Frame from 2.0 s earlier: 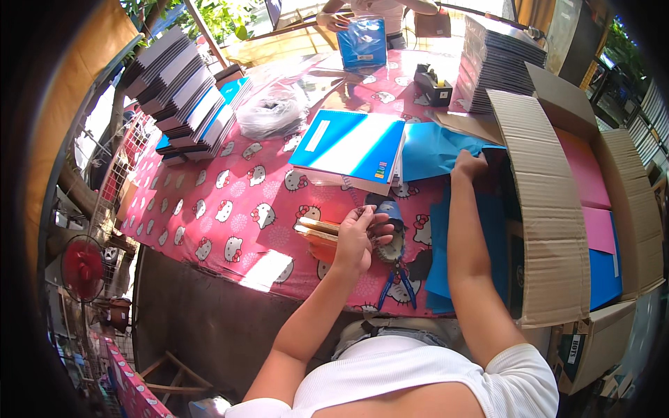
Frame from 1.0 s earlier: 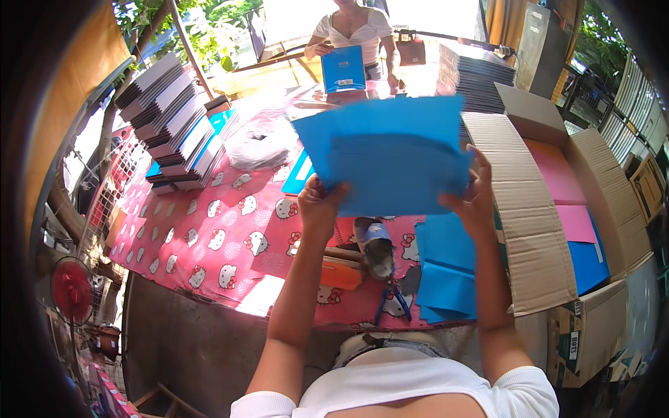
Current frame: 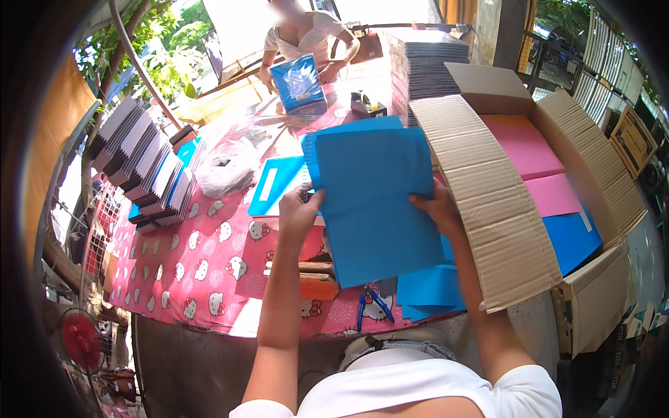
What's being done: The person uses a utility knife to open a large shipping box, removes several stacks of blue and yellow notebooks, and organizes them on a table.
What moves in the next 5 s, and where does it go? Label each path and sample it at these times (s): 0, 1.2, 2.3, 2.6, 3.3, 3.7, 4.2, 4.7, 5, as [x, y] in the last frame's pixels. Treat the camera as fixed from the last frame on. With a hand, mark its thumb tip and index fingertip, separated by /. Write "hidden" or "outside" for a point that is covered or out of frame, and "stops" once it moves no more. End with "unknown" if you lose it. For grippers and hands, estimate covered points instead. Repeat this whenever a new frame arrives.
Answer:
blue paper sheets: [374, 201] [431, 252] [419, 256] [422, 255] [430, 255] [430, 255] [452, 265] [447, 296] [443, 297]
pink paper sheets: [533, 167] [533, 167] [526, 169] [522, 168] [568, 106] [402, 285] [409, 239] [418, 251] [412, 257]
left hand: [324, 192]/[321, 187] [395, 215]/[392, 214] [404, 248]/[387, 239] [402, 250]/[391, 240] [375, 202]/[379, 197] [339, 245]/[353, 203] [374, 237]/[368, 203] [393, 261]/[394, 231] [398, 261]/[397, 235]
right hand: [410, 197]/[414, 180] [552, 404]/[546, 375] [548, 162]/[563, 156] [544, 159]/[556, 147] [622, 190]/[628, 171] [466, 336]/[464, 338] [470, 246]/[469, 237] [477, 239]/[478, 232] [467, 238]/[468, 231]

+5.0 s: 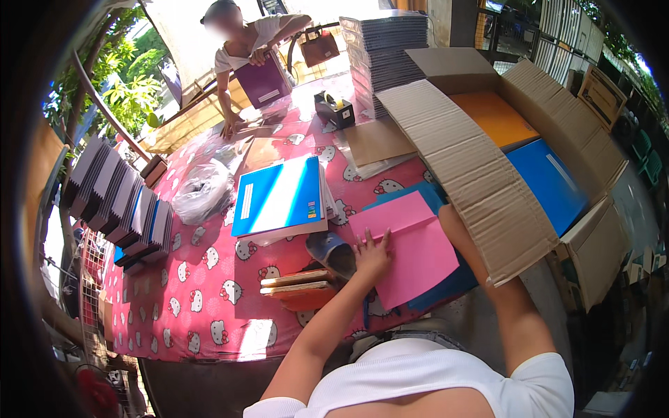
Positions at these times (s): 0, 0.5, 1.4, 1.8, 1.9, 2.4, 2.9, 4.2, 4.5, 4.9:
blue paper sheets: [444, 280] [422, 199] [393, 200] stops
pink paper sheets: [406, 247] [409, 248] [427, 245] [423, 244] [428, 243] [433, 250] [548, 254] stops
stack of blue notebooks: [546, 184] [546, 184] [546, 184] [546, 184] [546, 184] [546, 184] [546, 184] [549, 191] [546, 185] [566, 171]
large cardboard box: [504, 165] [504, 165] [504, 165] [504, 165] [504, 165] [504, 165] [504, 165] [527, 163] [525, 159] [528, 165]
right hand: [457, 219]/[457, 212] [463, 219]/[465, 213] [437, 221]/[440, 221] [446, 238]/[454, 230] [437, 240]/[446, 229] [431, 250]/[442, 225] [427, 318]/[439, 285] [524, 222]/[516, 215] [519, 212]/[518, 202] [556, 165]/[547, 168]

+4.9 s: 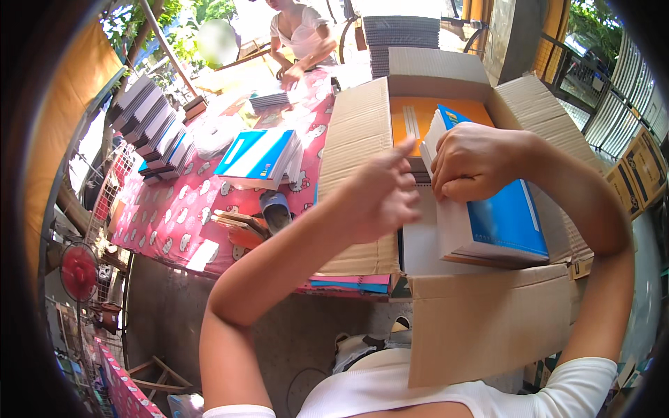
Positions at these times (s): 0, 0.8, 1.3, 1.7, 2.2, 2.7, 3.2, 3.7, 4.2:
stack of blue notebooks: [491, 204] [497, 191] [496, 196] [497, 196] [497, 197] [495, 197] [498, 194] [485, 203] [483, 193]
stack of orange-yellow notebooks: hidden hidden hidden hidden [438, 175] [429, 196] [463, 236] stops
left hand: [416, 155]/[424, 167] [432, 171]/[448, 176] [445, 165]/[456, 177] [446, 156]/[461, 181] [441, 166]/[453, 176] [447, 184]/[428, 165] [449, 179]/[427, 161] [430, 130]/[471, 168] [452, 154]/[450, 152]
right hand: [460, 188]/[457, 190] [483, 177]/[472, 183] [483, 175]/[477, 178] [483, 175]/[477, 178] [480, 175]/[475, 178] [478, 176]/[469, 179] [475, 172]/[468, 171] [502, 194]/[486, 151] [552, 312]/[555, 282]

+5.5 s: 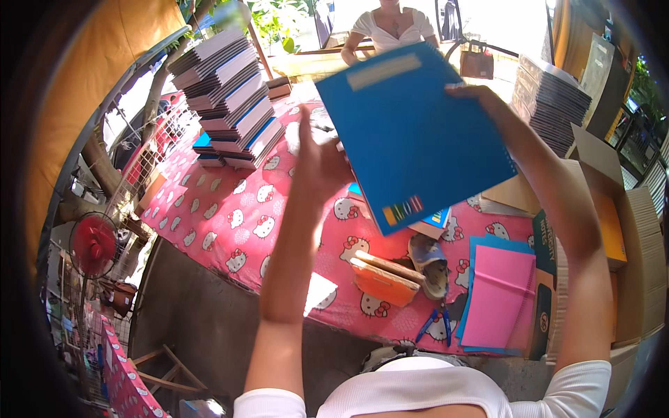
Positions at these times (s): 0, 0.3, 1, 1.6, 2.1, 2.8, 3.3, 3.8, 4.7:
stack of blue notebooks: [413, 136] [405, 159] [427, 170] [466, 191] stops
stack of orange-yellow notebooks: [602, 320] [602, 320] [602, 320] [602, 320] [589, 315] [604, 316] [612, 317] [608, 303] [626, 290]
large cardboard box: [601, 251] [601, 251] [601, 251] [598, 280] [604, 281] [595, 279] stops
left hand: [298, 107]/[363, 125] [387, 183]/[393, 176] [430, 199]/[432, 208] [575, 331]/[588, 330] [574, 335]/[585, 333] [606, 245]/[590, 268] [623, 250]/[606, 264] [622, 272]/[614, 269] [649, 266]/[622, 245]
right hand: [450, 82]/[434, 89] [411, 116]/[411, 122] [600, 191]/[600, 165] [605, 323]/[601, 317] [561, 323]/[564, 316] [597, 315]/[601, 309] [612, 320]/[610, 312] [645, 314]/[646, 305] [646, 314]/[648, 307]

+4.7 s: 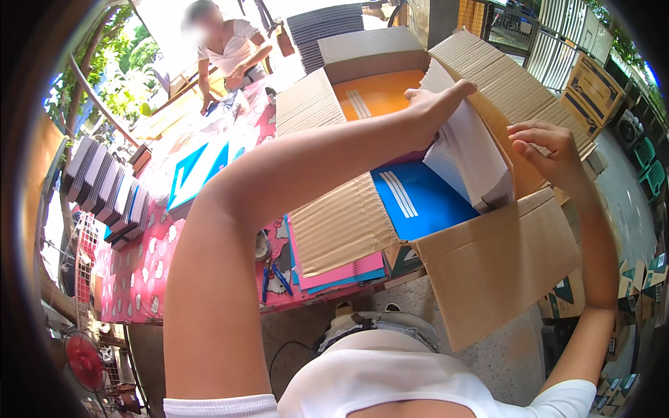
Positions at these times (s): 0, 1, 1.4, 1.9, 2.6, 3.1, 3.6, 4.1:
stack of orange-yellow notebooks: [476, 141] [506, 121] [506, 121] [465, 148] [448, 158] [288, 130] [168, 146] [187, 143]
left hand: [471, 89]/[427, 99] [510, 102]/[462, 100] [508, 109]/[475, 116] [494, 124]/[482, 150] [443, 132]/[436, 139] [150, 114]/[173, 97] [125, 165]/[138, 160] [161, 156]/[170, 156]
right hand: [519, 144]/[516, 135] [551, 105]/[536, 104] [548, 105]/[530, 109] [500, 147]/[478, 140] [485, 138]/[471, 139] [425, 68]/[415, 89] [186, 94]/[192, 108] [204, 115]/[208, 125]

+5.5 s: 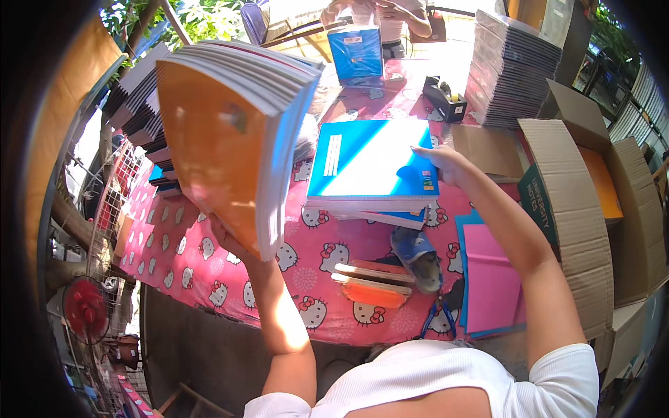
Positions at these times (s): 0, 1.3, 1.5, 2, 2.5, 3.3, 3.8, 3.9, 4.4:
stack of blue notebooks: [373, 162] [400, 147] [436, 90] [547, 40] [399, 63] [374, 130] [382, 144] [380, 141] [376, 140]
stack of orange-yellow notebooks: [230, 146] [311, 122] [306, 111] [366, 157] [362, 160] [344, 189] [333, 193] stops
left hand: [211, 213]/[221, 183] [251, 164]/[263, 145] [237, 162]/[250, 143] [322, 158]/[328, 157] [319, 153]/[326, 155] [313, 141]/[325, 155] [311, 134]/[324, 145] [307, 123]/[319, 137] [316, 140]/[308, 130]
right hand: [411, 146]/[414, 155] [433, 111]/[423, 120] [492, 67]/[479, 72] [603, 55]/[588, 39] [492, 70]/[475, 63] [430, 101]/[416, 113] [421, 126]/[417, 132] [425, 122]/[420, 132] [438, 113]/[435, 130]

